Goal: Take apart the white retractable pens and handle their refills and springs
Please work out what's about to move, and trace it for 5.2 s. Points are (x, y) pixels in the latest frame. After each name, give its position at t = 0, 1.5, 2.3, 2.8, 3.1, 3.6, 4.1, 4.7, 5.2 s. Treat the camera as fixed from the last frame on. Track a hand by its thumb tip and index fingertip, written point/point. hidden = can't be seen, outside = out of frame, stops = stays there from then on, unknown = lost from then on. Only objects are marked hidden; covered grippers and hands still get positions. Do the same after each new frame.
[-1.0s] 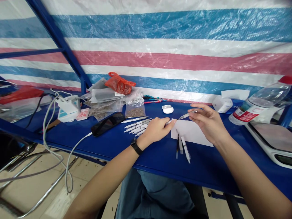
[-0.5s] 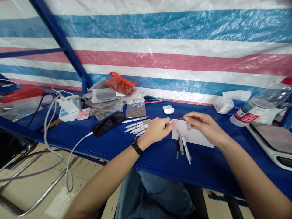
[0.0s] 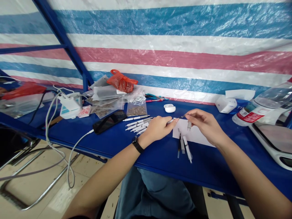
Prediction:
white pen barrel: (170, 121) (169, 122) (168, 135) (176, 146) stops
translucent pen grip section: (189, 125) (181, 125) (183, 125) (184, 125) (183, 127) (195, 116) (188, 122) hidden hidden
black ink refill: (180, 118) (177, 120) (200, 116) (181, 142) stops
left hand: (177, 120)/(165, 127) (174, 120)/(165, 127) (177, 125)/(169, 131) (173, 129)/(171, 132) (173, 130)/(172, 133) (164, 125)/(161, 124) (162, 127)/(160, 127) (165, 126)/(163, 127) (165, 127)/(164, 127)
right hand: (182, 116)/(184, 118) (172, 127)/(178, 130) (202, 101)/(206, 108) (177, 128)/(180, 130) (177, 132)/(178, 132) (187, 113)/(190, 119) (181, 122)/(183, 126) (176, 129)/(176, 132) (186, 126)/(187, 129)

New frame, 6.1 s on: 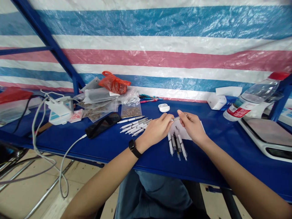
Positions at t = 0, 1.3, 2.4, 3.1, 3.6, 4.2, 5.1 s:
white pen barrel: (171, 120) (167, 121) (167, 121) (166, 121) (165, 120) (165, 122) (163, 140)
translucent pen grip section: (176, 119) (178, 116) (187, 110) (188, 118) (188, 128) (182, 122) (186, 138)
black ink refill: hidden hidden (177, 115) (176, 115) (174, 115) (173, 117) (180, 144)
left hand: (171, 122)/(172, 122) (172, 122)/(170, 125) (170, 120)/(171, 124) (169, 120)/(169, 125) (168, 120)/(168, 124) (171, 121)/(171, 125) (168, 126)/(171, 127)
right hand: (177, 109)/(183, 124) (176, 118)/(178, 110) (191, 106)/(195, 104) (183, 111)/(188, 114) (181, 123)/(181, 126) (175, 115)/(175, 117) (176, 134)/(182, 138)

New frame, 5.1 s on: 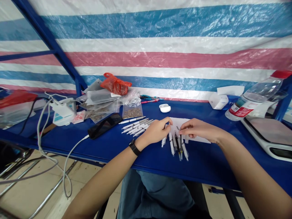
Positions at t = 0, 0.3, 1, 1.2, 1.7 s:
translucent pen grip section: (187, 138) (183, 138) (184, 134) (182, 132) (182, 141)
left hand: (169, 127)/(172, 128) (169, 127)/(171, 128) (170, 128)/(168, 133) stops
right hand: (176, 134)/(183, 138) (176, 133)/(177, 135) (176, 143)/(183, 140) (174, 142)/(180, 138) (173, 137)/(177, 136)

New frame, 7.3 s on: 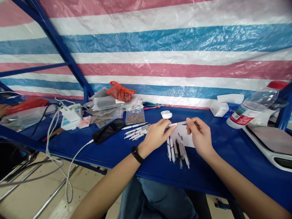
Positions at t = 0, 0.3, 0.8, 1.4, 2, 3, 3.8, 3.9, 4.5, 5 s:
white pen barrel: (174, 125) (173, 125) (175, 126) (172, 126) (172, 127) (171, 128) (170, 128) stops
left hand: (174, 126)/(171, 128) (172, 127)/(165, 133) (174, 125)/(164, 136) (174, 128)/(165, 134) (173, 130)/(165, 135) (172, 129)/(164, 135) (173, 129)/(163, 135) (172, 130)/(162, 135) (172, 127)/(161, 134) (173, 127)/(159, 133)
right hand: (185, 118)/(186, 129) (180, 119)/(180, 135) (183, 124)/(186, 134) (181, 122)/(180, 117) (178, 126)/(180, 118) (178, 126)/(179, 122) (179, 124)/(180, 125) (177, 126)/(179, 124) (182, 124)/(184, 122) (190, 119)/(191, 118)

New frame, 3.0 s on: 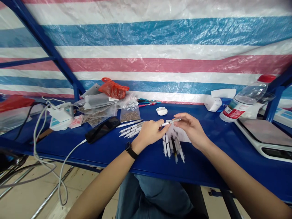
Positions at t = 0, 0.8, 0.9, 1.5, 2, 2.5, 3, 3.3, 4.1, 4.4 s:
translucent pen grip section: (176, 120) (175, 121) (175, 122) (181, 118) (183, 117) (188, 114) (191, 123) (187, 124) stops
right hand: (173, 121)/(174, 118) (173, 120)/(174, 121) (172, 121)/(174, 120) (176, 119)/(178, 117) (184, 114)/(185, 113) (189, 112)/(192, 111) (191, 118)/(191, 118) (182, 118)/(180, 121) (177, 117)/(177, 119) (177, 116)/(178, 118)

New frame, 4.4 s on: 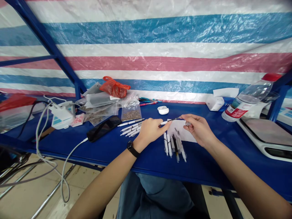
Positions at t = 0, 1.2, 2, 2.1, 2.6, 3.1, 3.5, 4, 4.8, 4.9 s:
white pen barrel: (164, 123) (163, 122) (161, 125) (157, 138) (163, 143) (161, 144) (160, 148) stops
black ink refill: (175, 119) (174, 118) (186, 129) (182, 132) (179, 143) hidden hidden hidden hidden hidden
left hand: (170, 122)/(156, 130) (168, 121)/(156, 129) (164, 122)/(159, 129) (164, 123)/(159, 131) (163, 126)/(158, 136) (165, 127)/(163, 130) (169, 131)/(171, 130) (171, 132)/(173, 133) (171, 135)/(176, 138) (171, 134)/(176, 138)
right hand: (179, 115)/(180, 118) (179, 119)/(177, 123) (183, 113)/(189, 119) (178, 117)/(185, 124) (175, 127)/(177, 133) (175, 128)/(178, 129) (177, 126)/(180, 121) (177, 126)/(180, 122) (177, 129)/(179, 125) (177, 130)/(179, 126)

